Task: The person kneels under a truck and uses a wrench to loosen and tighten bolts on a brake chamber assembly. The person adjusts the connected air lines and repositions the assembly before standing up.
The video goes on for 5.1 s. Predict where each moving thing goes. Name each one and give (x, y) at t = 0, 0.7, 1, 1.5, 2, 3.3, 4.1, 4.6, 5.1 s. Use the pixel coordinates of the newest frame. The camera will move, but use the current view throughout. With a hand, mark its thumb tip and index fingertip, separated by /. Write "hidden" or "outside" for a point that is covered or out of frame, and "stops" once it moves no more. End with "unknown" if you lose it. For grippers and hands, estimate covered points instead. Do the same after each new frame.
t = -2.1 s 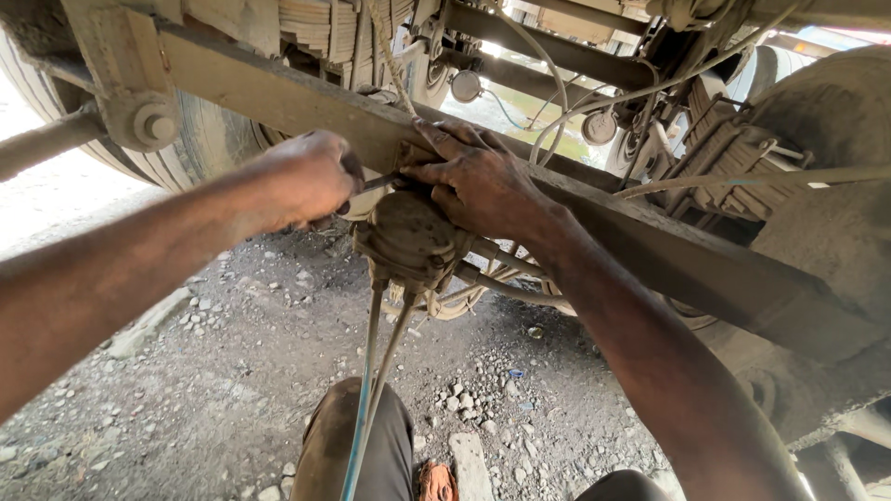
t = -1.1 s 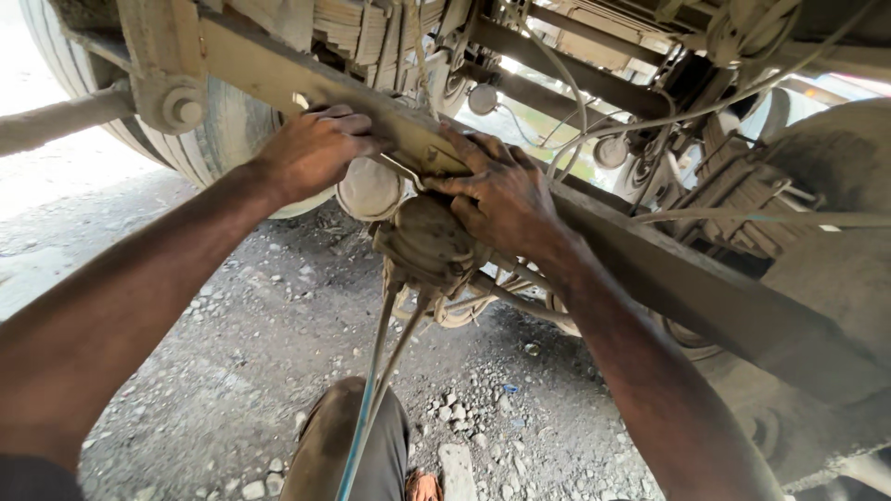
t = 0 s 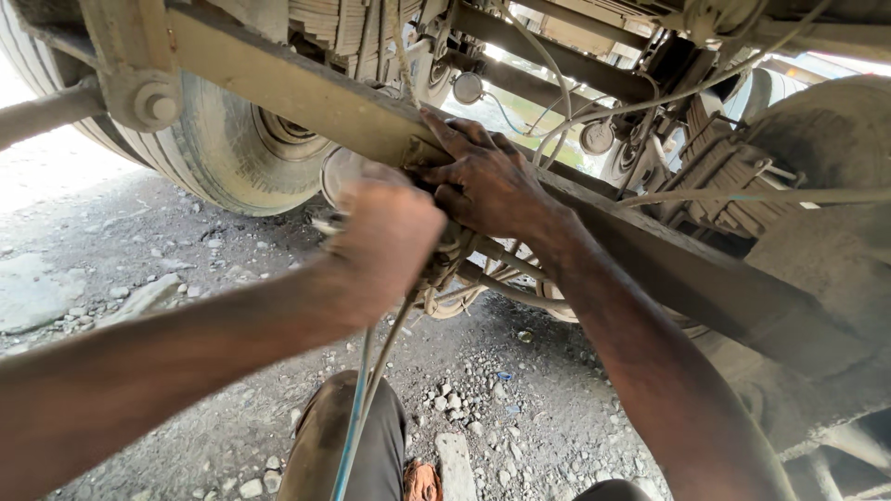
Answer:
silver offset ring wrench: (365, 203) (338, 128) (325, 168) (332, 156) (361, 193) (364, 204) (332, 114) (366, 198) (323, 153)
left hand: (370, 227)/(366, 216) (317, 135)/(357, 114) (332, 189)/(349, 154) (327, 165)/(354, 130) (347, 216)/(343, 199) (366, 223)/(352, 211) (316, 140)/(353, 113) (367, 226)/(361, 209) (323, 171)/(352, 139)
right hand: (434, 203)/(420, 187) (441, 190)/(412, 172) (439, 193)/(424, 181) (440, 196)/(412, 178) (439, 194)/(421, 182) (441, 195)/(426, 184) (442, 185)/(415, 168) (440, 193)/(420, 179) (443, 186)/(422, 175)

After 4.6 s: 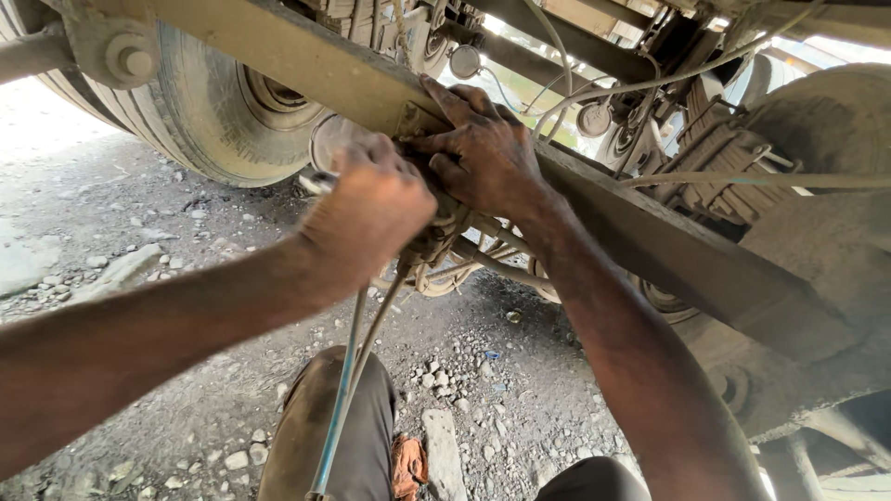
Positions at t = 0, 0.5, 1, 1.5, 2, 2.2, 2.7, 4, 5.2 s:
silver offset ring wrench: (359, 166) (314, 116) (361, 171) (322, 102) (342, 160) (335, 163) (310, 85) (344, 173) (336, 120)
left hand: (360, 196)/(354, 177) (313, 136)/(345, 101) (365, 204)/(350, 196) (292, 129)/(358, 104) (344, 178)/(333, 169) (346, 176)/(332, 169) (323, 119)/(361, 83) (349, 194)/(336, 170) (303, 137)/(358, 111)

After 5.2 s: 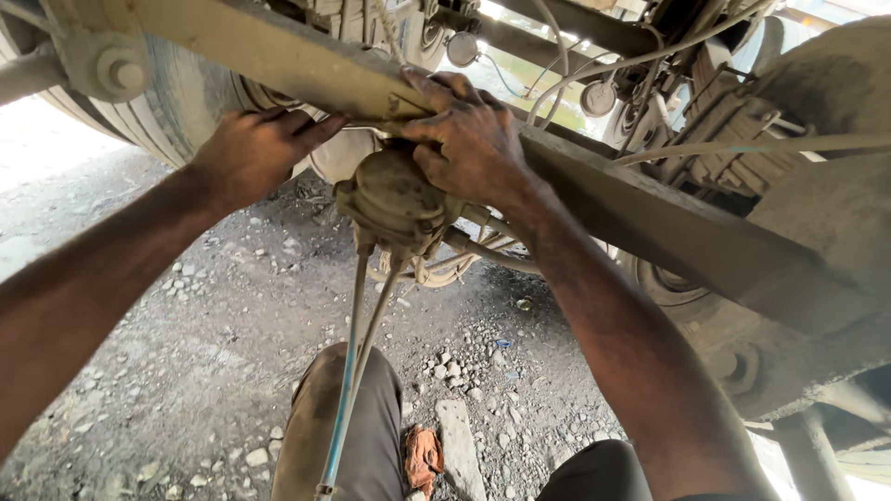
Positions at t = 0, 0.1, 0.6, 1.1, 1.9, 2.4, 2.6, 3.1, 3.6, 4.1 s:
silver offset ring wrench: (317, 122) (293, 110) (333, 169) (308, 120) (375, 153) (315, 140) (312, 141) (295, 83) (303, 138) (315, 114)
left hand: (286, 142)/(338, 112) (293, 128)/(333, 100) (349, 193)/(326, 180) (271, 132)/(340, 106) (347, 172)/(335, 156) (300, 127)/(312, 133) (296, 130)/(304, 132) (257, 57)/(280, 71) (287, 123)/(304, 130) (272, 112)/(288, 126)
right hand: (420, 161)/(392, 139) (420, 156)/(394, 135) (423, 157)/(400, 142) (425, 160)/(395, 143) (423, 159)/(412, 149) (422, 160)/(405, 149) (422, 158)/(403, 146) (425, 156)/(397, 134) (420, 153)/(403, 141) (422, 155)/(406, 137)

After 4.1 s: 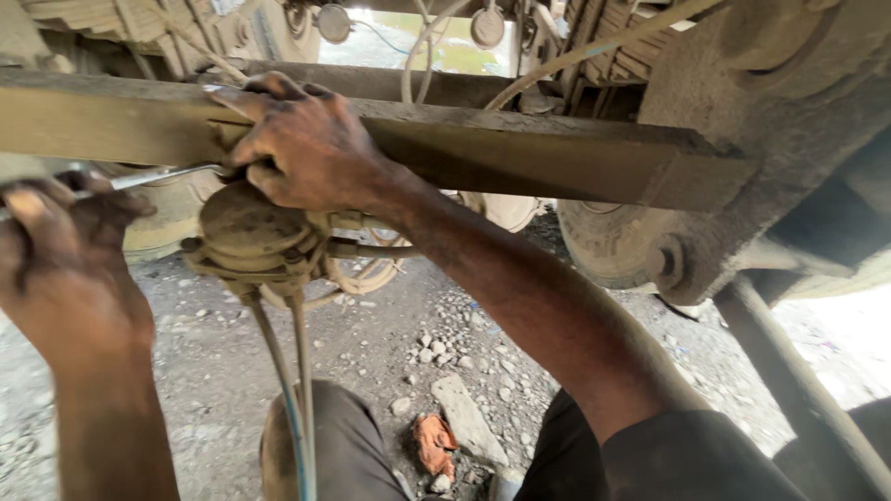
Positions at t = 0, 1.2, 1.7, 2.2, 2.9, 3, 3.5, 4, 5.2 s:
silver offset ring wrench: (100, 186) (128, 230) (41, 185) (61, 200) (136, 232) (109, 227) (45, 184) (73, 193) (65, 155)
left hand: (36, 206)/(69, 213) (115, 233)/(138, 247) outside/(18, 172) (37, 191)/(53, 203) (139, 223)/(157, 224) (111, 216)/(132, 222) (10, 170)/(35, 182) (49, 185)/(65, 183) (10, 131)/(15, 137)
right hand: (263, 181)/(238, 167) (266, 177)/(235, 173) (261, 173)/(220, 166) (267, 176)/(222, 175) (266, 177)/(235, 171) (266, 177)/(232, 172) (265, 175)/(222, 166) stops

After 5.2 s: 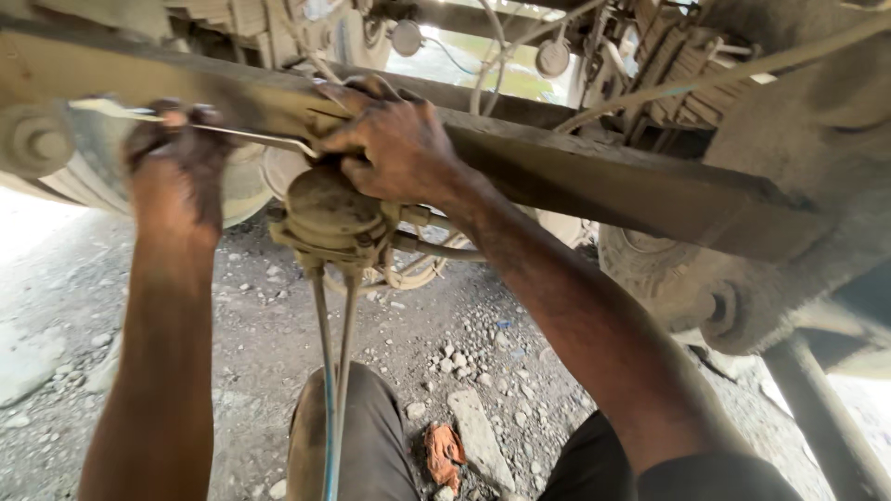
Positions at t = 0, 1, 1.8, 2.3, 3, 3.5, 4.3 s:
silver offset ring wrench: (202, 127) (185, 124) (225, 136) (241, 199) (192, 170) stops
left hand: (167, 100)/(170, 106) (160, 106)/(174, 114) (177, 113)/(194, 116) (240, 201)/(251, 194) (172, 168)/(188, 171) (190, 170)/(202, 168) (192, 164)/(206, 161)

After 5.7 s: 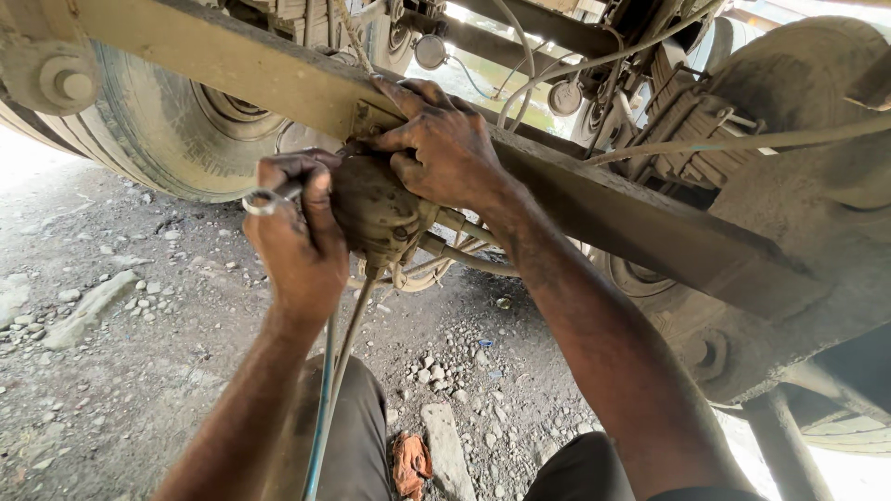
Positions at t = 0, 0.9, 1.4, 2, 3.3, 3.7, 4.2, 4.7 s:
silver offset ring wrench: (301, 180) (246, 97) (265, 155) (248, 135) (254, 130) (260, 120) (293, 184) (247, 109)
left hand: (319, 169)/(321, 168) (224, 77)/(241, 87) (264, 146)/(278, 142) (242, 124)/(254, 124) (237, 113)/(257, 114) (247, 112)/(259, 111) (311, 175)/(317, 175) (228, 88)/(246, 97)

